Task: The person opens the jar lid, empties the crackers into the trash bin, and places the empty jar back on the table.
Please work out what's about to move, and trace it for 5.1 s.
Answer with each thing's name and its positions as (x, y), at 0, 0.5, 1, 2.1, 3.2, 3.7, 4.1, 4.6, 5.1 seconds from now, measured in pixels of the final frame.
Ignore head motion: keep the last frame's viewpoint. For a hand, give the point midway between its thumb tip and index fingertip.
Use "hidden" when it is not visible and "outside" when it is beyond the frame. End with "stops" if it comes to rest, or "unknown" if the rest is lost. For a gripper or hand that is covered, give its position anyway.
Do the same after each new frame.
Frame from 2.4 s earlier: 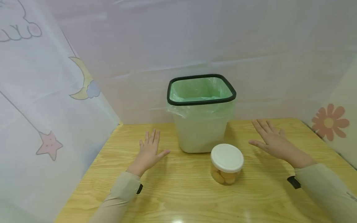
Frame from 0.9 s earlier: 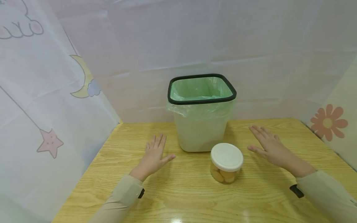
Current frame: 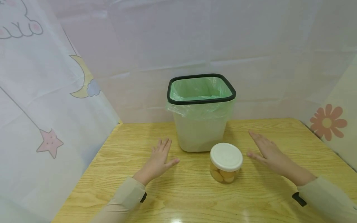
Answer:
left hand: (178, 150) (181, 151) (183, 153) (188, 156) unknown
right hand: (253, 142) (252, 146) (250, 149) (246, 159) (244, 165) (243, 165) (241, 165) (239, 165) (238, 164)

